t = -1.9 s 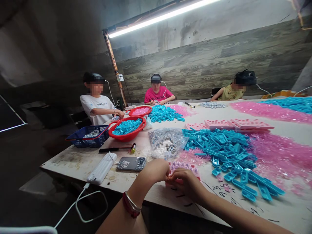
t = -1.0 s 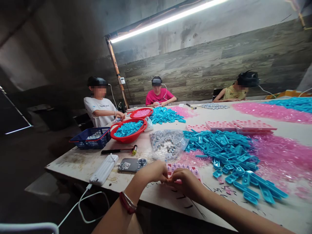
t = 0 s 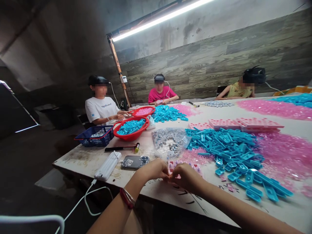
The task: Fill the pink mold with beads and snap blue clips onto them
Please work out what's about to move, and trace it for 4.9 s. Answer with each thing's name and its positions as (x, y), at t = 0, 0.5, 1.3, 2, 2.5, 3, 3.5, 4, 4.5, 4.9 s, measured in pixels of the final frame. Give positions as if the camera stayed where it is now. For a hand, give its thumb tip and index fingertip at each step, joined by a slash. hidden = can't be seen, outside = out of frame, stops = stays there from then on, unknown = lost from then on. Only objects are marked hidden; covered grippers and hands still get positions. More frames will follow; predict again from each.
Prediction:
blue plastic clip: hidden hidden hidden (219, 171) (220, 168) (215, 172) (214, 181) (216, 176) stops
left hand: (167, 179)/(167, 182) (168, 179)/(169, 183) (171, 180)/(168, 183) (171, 155)/(175, 154) (170, 155)/(171, 152) (169, 153)/(172, 151) (199, 180)/(208, 174) (206, 189)/(203, 191) (202, 188)/(202, 191) (201, 185)/(202, 191)
right hand: (169, 180)/(171, 181) (171, 179)/(171, 182) (176, 189)/(171, 185) (233, 175)/(216, 169) (225, 172)/(214, 167) (218, 176)/(211, 173) (222, 185)/(210, 180) (223, 181)/(214, 177) (223, 181)/(213, 177) (219, 179)/(211, 176)

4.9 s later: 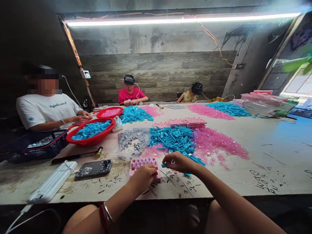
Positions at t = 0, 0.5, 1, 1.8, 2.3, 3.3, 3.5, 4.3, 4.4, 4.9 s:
blue plastic clip: (165, 165) (165, 166) (165, 166) (158, 169) (156, 172) stops
left hand: (156, 175)/(156, 180) (155, 176)/(156, 178) (158, 178)/(157, 179) (156, 172)/(159, 171) (155, 174)/(157, 173) (153, 177)/(157, 177) (154, 176)/(157, 176) (152, 176)/(154, 180) (153, 176)/(154, 180) (154, 174)/(156, 173)
right hand: (168, 167)/(163, 166) (167, 167)/(163, 167) (167, 167)/(164, 168) (159, 170)/(160, 168) (158, 176)/(157, 173) (159, 175)/(158, 178) (160, 175)/(158, 180) (160, 173)/(159, 180) (160, 174)/(158, 180) (158, 175)/(156, 173)

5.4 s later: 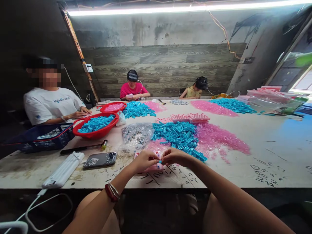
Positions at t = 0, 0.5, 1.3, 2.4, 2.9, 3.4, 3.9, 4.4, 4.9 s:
left hand: (159, 162)/(161, 163) (157, 167)/(158, 167) (157, 168)/(158, 167) (158, 168)/(159, 168) (158, 170)/(159, 168) (153, 167)/(157, 166) (157, 171)/(158, 167) stops
right hand: (162, 162)/(162, 162) (161, 165)/(158, 166) (160, 166)/(158, 168) (161, 166)/(160, 171) (160, 166)/(160, 171) (160, 166)/(159, 170) (160, 168)/(157, 168) stops

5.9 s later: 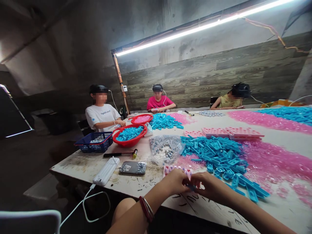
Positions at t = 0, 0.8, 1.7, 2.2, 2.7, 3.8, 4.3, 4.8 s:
left hand: (191, 192)/(189, 188) (190, 192)/(190, 189) (191, 192)/(190, 188) (191, 193)/(190, 188) (191, 192)/(189, 188) (188, 184)/(190, 184) (186, 186)/(190, 188) (190, 186)/(192, 190)

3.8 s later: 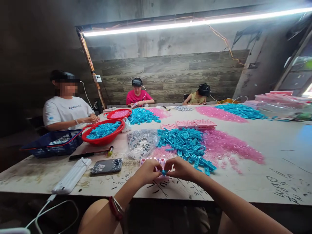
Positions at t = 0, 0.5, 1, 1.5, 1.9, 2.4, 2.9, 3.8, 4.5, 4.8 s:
blue plastic clip: (164, 173) (164, 175) (164, 175) (164, 174) (163, 174) (163, 174) (163, 174) hidden (170, 179) (170, 179)
left hand: (161, 173)/(163, 173) (160, 174)/(162, 176) (162, 174)/(164, 177) (161, 175)/(162, 181) (138, 150)/(141, 149) (139, 155)/(144, 152) (142, 154)/(144, 154) (141, 149)/(145, 148) (149, 162)/(153, 160) (148, 163)/(152, 160)
right hand: (168, 173)/(165, 173) (167, 176)/(164, 176) (166, 175)/(165, 176) (172, 180)/(167, 184) (194, 154)/(187, 151) (191, 158)/(182, 155) (189, 157)/(182, 155) (158, 181)/(155, 185) (167, 184)/(162, 186) (165, 184)/(163, 185)

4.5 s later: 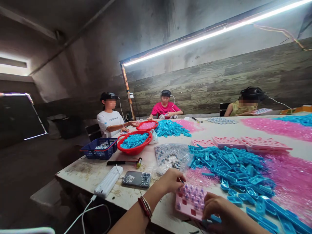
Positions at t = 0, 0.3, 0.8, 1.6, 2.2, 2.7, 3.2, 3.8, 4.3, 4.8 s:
pink keyboard-like mold: (193, 201) (193, 201) (193, 201) (194, 203) (199, 209) (202, 215) (206, 217) stops
blue plastic clip: (214, 219) (215, 219) (215, 219) (216, 220) (220, 226) (224, 229) (229, 233) (229, 233) hidden hidden
blue plastic clip: hidden hidden hidden hidden hidden hidden (213, 191) (188, 181) (187, 189) (185, 192)
left hand: (182, 185)/(186, 183) (181, 186)/(185, 183) (180, 186)/(185, 183) (181, 187)/(184, 183) (182, 189)/(187, 190) (185, 196)/(188, 195) (184, 193)/(185, 190) (183, 193)/(186, 195) (185, 191)/(185, 190) (184, 192)/(184, 193)
right hand: (210, 226)/(204, 227) (208, 225)/(204, 225) (208, 226)/(204, 225) (208, 229)/(206, 229) outside/(206, 229) outside/(206, 227) (214, 195)/(203, 185) (190, 187)/(185, 178) (189, 193)/(184, 189) (187, 197)/(185, 193)

